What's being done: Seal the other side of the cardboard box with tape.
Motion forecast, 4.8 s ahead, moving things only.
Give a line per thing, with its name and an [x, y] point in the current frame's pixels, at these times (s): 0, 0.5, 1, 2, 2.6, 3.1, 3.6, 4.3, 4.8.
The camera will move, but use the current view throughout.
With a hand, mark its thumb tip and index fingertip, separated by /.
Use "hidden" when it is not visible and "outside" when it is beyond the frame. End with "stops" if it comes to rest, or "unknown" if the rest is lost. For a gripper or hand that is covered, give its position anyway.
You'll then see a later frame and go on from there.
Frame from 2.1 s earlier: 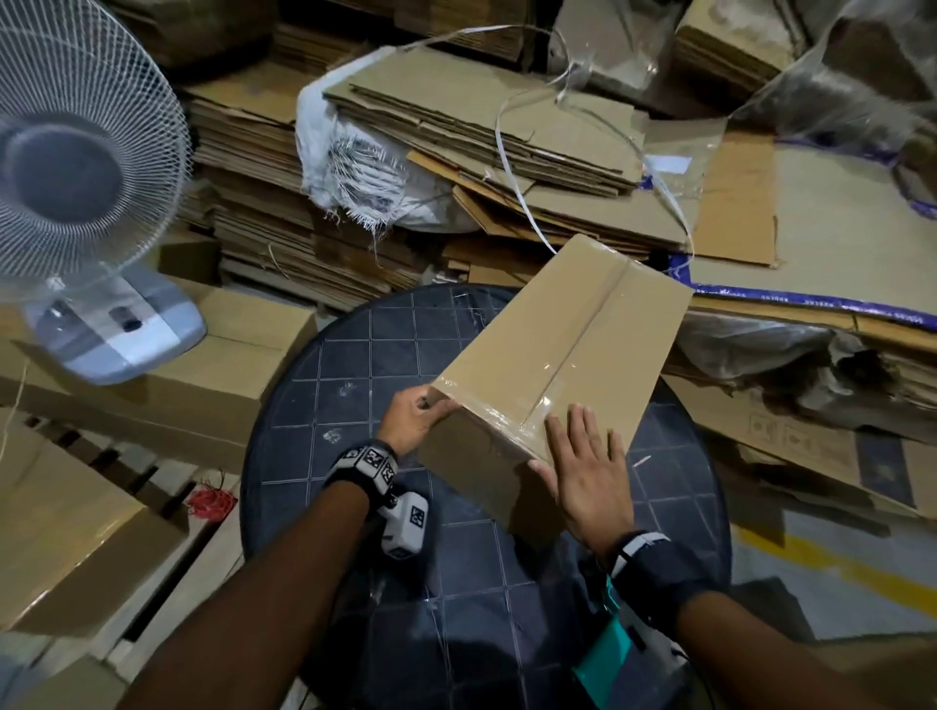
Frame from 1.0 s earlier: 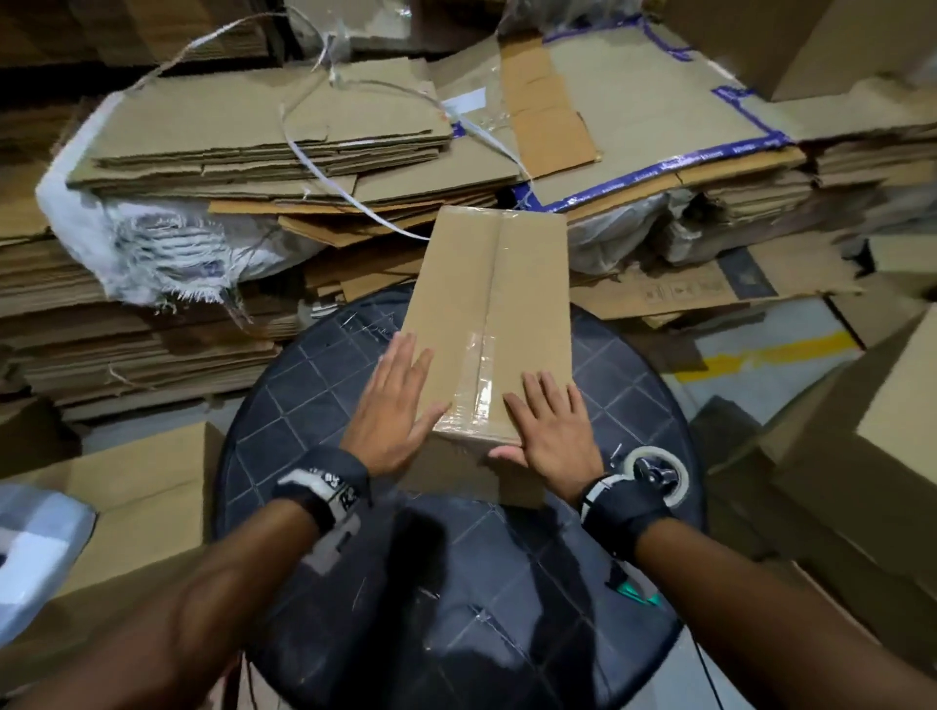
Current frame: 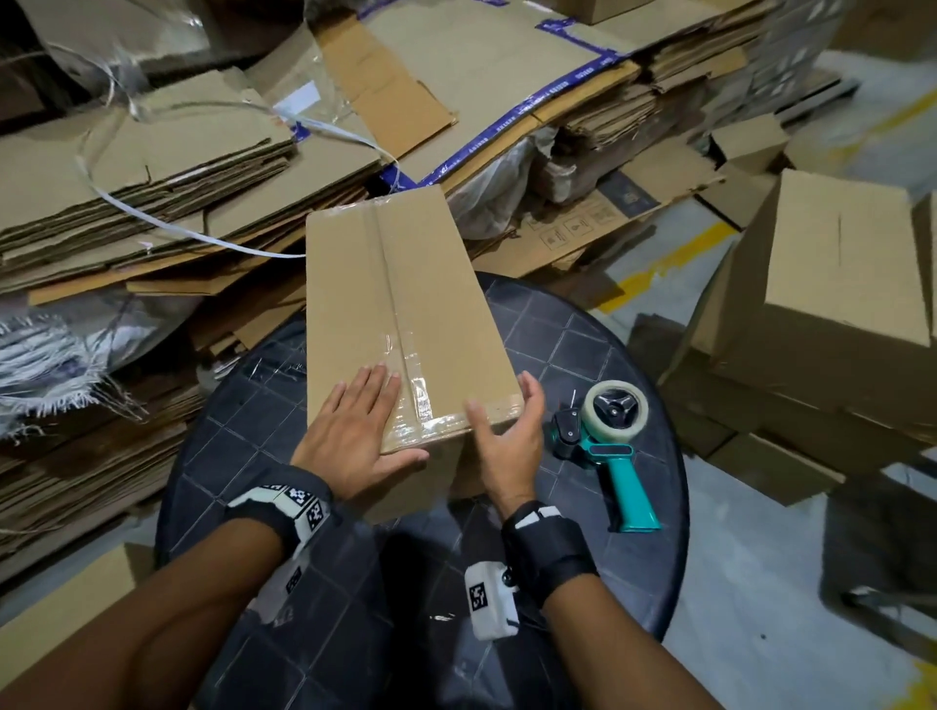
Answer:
brown cardboard box: [403, 340] [406, 343] [405, 344] [399, 347] [399, 342] [398, 347] [403, 356] [565, 91] outside
left hand: [427, 449]/[395, 372] [428, 447]/[396, 370] [428, 448]/[395, 372] [428, 448]/[395, 370] [429, 456]/[390, 385] [388, 412]/[344, 380] [286, 413]/[313, 426] [444, 78]/[447, 89] outside
right hand: [473, 395]/[524, 377] [495, 394]/[510, 381] [477, 396]/[533, 351] [465, 393]/[494, 339] [437, 440]/[454, 387] [472, 394]/[490, 359] [517, 356]/[516, 376] outside/[722, 15] outside

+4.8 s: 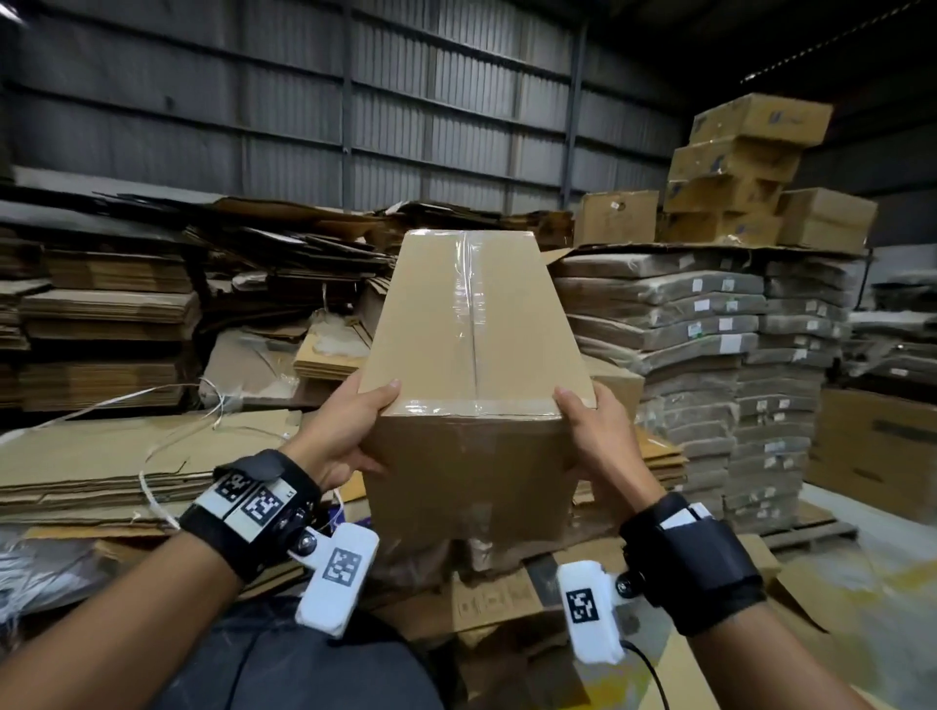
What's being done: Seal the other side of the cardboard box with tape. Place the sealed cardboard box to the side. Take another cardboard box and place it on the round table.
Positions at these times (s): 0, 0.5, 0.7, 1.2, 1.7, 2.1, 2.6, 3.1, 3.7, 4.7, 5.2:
brown cardboard box: [471, 381] [510, 350] [509, 355] [488, 389] [493, 396] [492, 394] [480, 397] stops
brown cardboard box: outside outside outside outside outside outside outside outside outside [922, 672] [535, 543]
left hand: [395, 380]/[394, 366] [466, 337]/[467, 328] [477, 342]/[475, 335] [479, 368]/[471, 362] [498, 381]/[481, 371] [500, 383]/[478, 369] [540, 404]/[526, 377] [628, 629]/[615, 594] outside [836, 696]/[812, 674] [454, 608]/[444, 579]
right hand: [561, 383]/[568, 381] [581, 335]/[581, 334] [572, 338]/[570, 332] [530, 370]/[533, 362] [536, 392]/[533, 371] [534, 385]/[539, 360] [567, 399]/[579, 372] [710, 641]/[732, 614] outside outside [600, 640]/[608, 636]

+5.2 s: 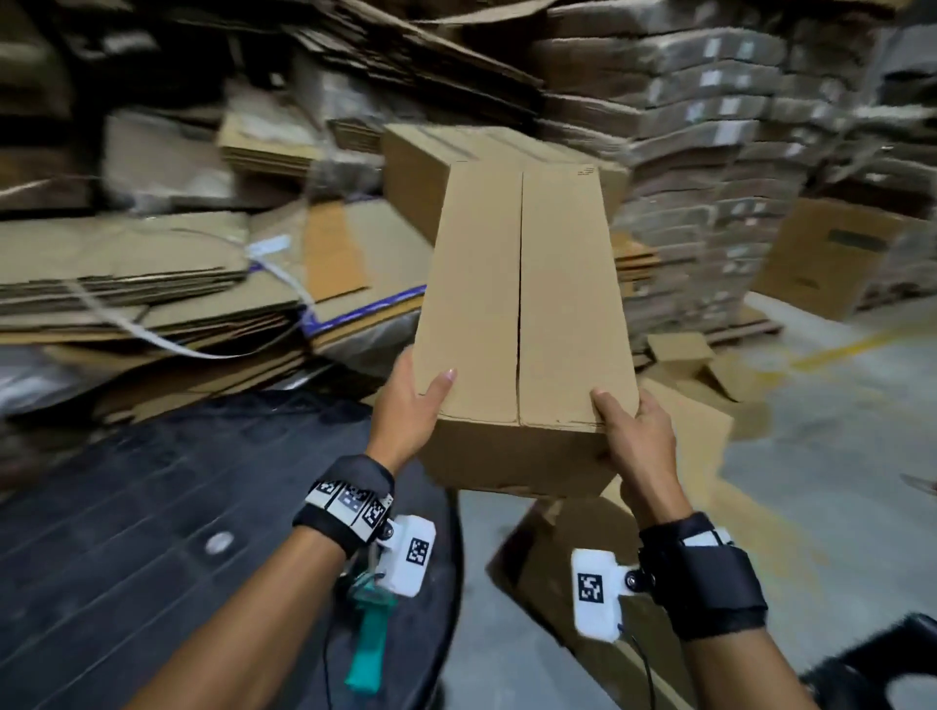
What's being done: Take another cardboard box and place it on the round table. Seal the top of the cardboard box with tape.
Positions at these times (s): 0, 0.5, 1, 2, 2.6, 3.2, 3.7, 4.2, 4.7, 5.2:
brown cardboard box: [524, 319] [227, 439] [119, 467] [117, 478] [147, 470] [179, 490] [212, 501] [202, 541] [228, 555] [228, 555]
teal tape dispenser: [372, 615] [372, 615] [372, 615] [354, 580] [369, 548] [418, 452] [339, 435] [256, 445] outside outside
left hand: [448, 369]/[435, 346] [155, 502]/[102, 471] [39, 584]/[19, 565] [151, 581]/[176, 501] [232, 531]/[224, 479] [324, 464]/[294, 452] [49, 482]/[8, 475] [1, 548]/outside outside/[3, 473] outside
right hand: [596, 387]/[598, 387] [318, 454]/[325, 451] [200, 484]/[216, 465] [358, 615]/[362, 622] [366, 566]/[363, 569] [399, 481]/[398, 479] [313, 480]/[329, 481] [267, 492]/[282, 480] [54, 528]/[58, 523] [5, 535]/[43, 528]

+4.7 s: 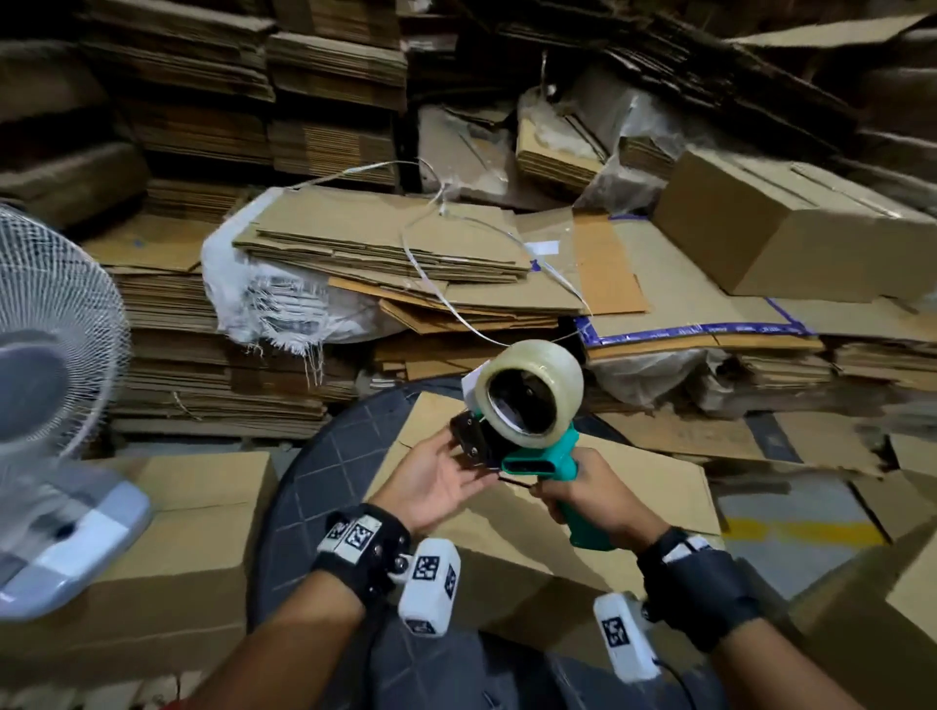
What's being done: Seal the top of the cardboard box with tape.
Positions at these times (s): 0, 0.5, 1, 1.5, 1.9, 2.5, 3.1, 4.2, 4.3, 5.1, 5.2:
teal tape dispenser: [530, 432] [510, 430] [561, 442] [606, 449] [499, 401] [423, 404] [422, 410] [490, 432] [496, 433] [665, 490] [703, 497]
left hand: [461, 427]/[486, 429] [442, 460]/[462, 448] [496, 484]/[499, 473] [438, 456]/[450, 448] [394, 422]/[395, 417] [385, 444]/[389, 446] [391, 468]/[410, 456] [444, 482]/[438, 442] [449, 484]/[435, 439] stops
right hand: [537, 494]/[541, 491] [528, 492]/[532, 491] [575, 508]/[569, 498] [598, 511]/[596, 508] [520, 463]/[519, 456] [461, 457]/[462, 449] [461, 459]/[463, 456] [518, 480]/[517, 472] [517, 482]/[517, 473] [683, 537]/[681, 524] [718, 543]/[725, 534]

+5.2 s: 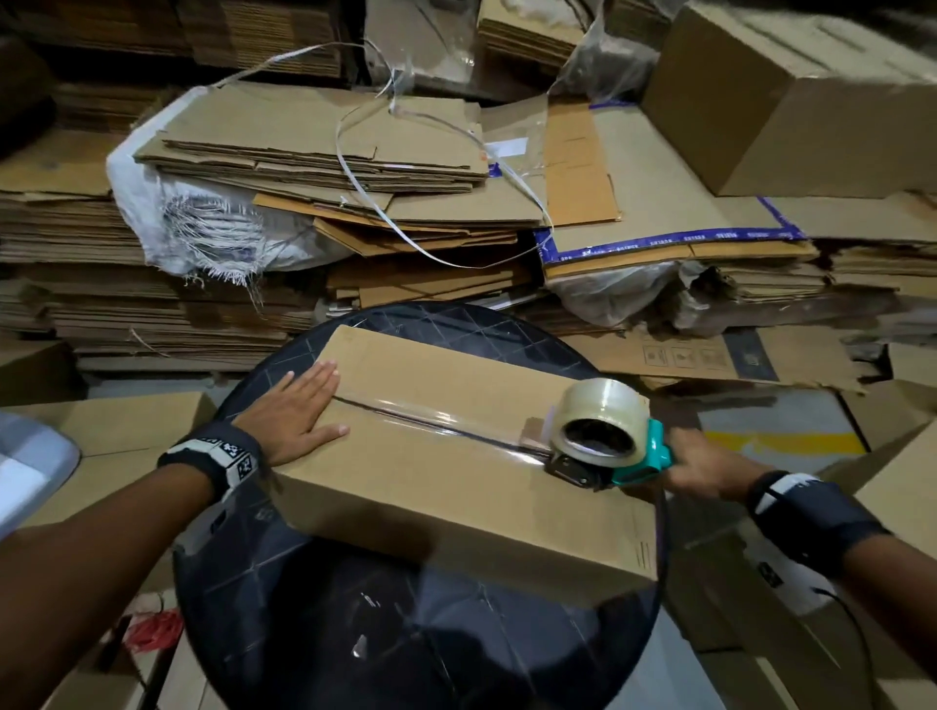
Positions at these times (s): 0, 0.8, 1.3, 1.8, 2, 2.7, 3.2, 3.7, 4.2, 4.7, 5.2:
brown cardboard box: [461, 458] [431, 441] [435, 441] [439, 441] [437, 441] [413, 432] [394, 417] [404, 410] [406, 406] [407, 402] [395, 398]
teal tape dispenser: [606, 439] [597, 434] [616, 438] [636, 442] [633, 444] [607, 419] [599, 413] [675, 461] [613, 457] [633, 506] [612, 495]
left hand: [347, 427]/[340, 374] [411, 474]/[400, 412] [409, 468]/[397, 406] [606, 558]/[566, 451] [610, 554]/[557, 446] [600, 492]/[528, 417] [573, 479]/[512, 411] [563, 473]/[529, 403] [561, 473]/[548, 413] [561, 472]/[541, 414] [527, 455]/[512, 400]
right hand: [634, 482]/[643, 472] [618, 477]/[622, 461] [640, 479]/[642, 465] [652, 489]/[653, 470] [646, 490]/[645, 470] [603, 464]/[610, 464] [613, 465]/[621, 465] [683, 506]/[676, 498] [651, 504]/[646, 495] [603, 532]/[611, 540] [614, 450]/[606, 481]

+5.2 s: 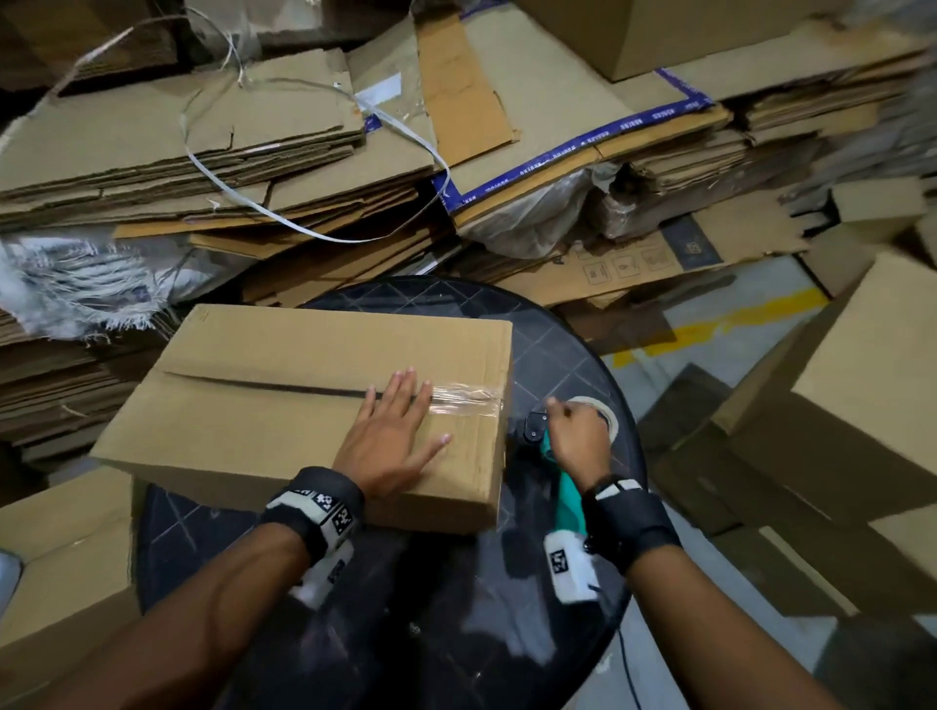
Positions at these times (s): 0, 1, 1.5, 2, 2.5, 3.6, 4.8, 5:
brown cardboard box: [315, 410] [296, 412] [295, 411] [298, 411] [310, 428] stops
left hand: [450, 437]/[430, 378] [425, 435]/[406, 383] [438, 445]/[422, 384] [398, 428]/[402, 378] [321, 433]/[304, 386] [187, 427]/[169, 389] [127, 403]/[159, 412] [128, 423]/[141, 422]
right hand: [551, 397]/[549, 432] [467, 388]/[501, 405] [500, 386]/[498, 413] [489, 392]/[503, 416] [494, 381]/[514, 383] [267, 429]/[314, 384] [486, 372]/[502, 397] [461, 360]/[497, 369]

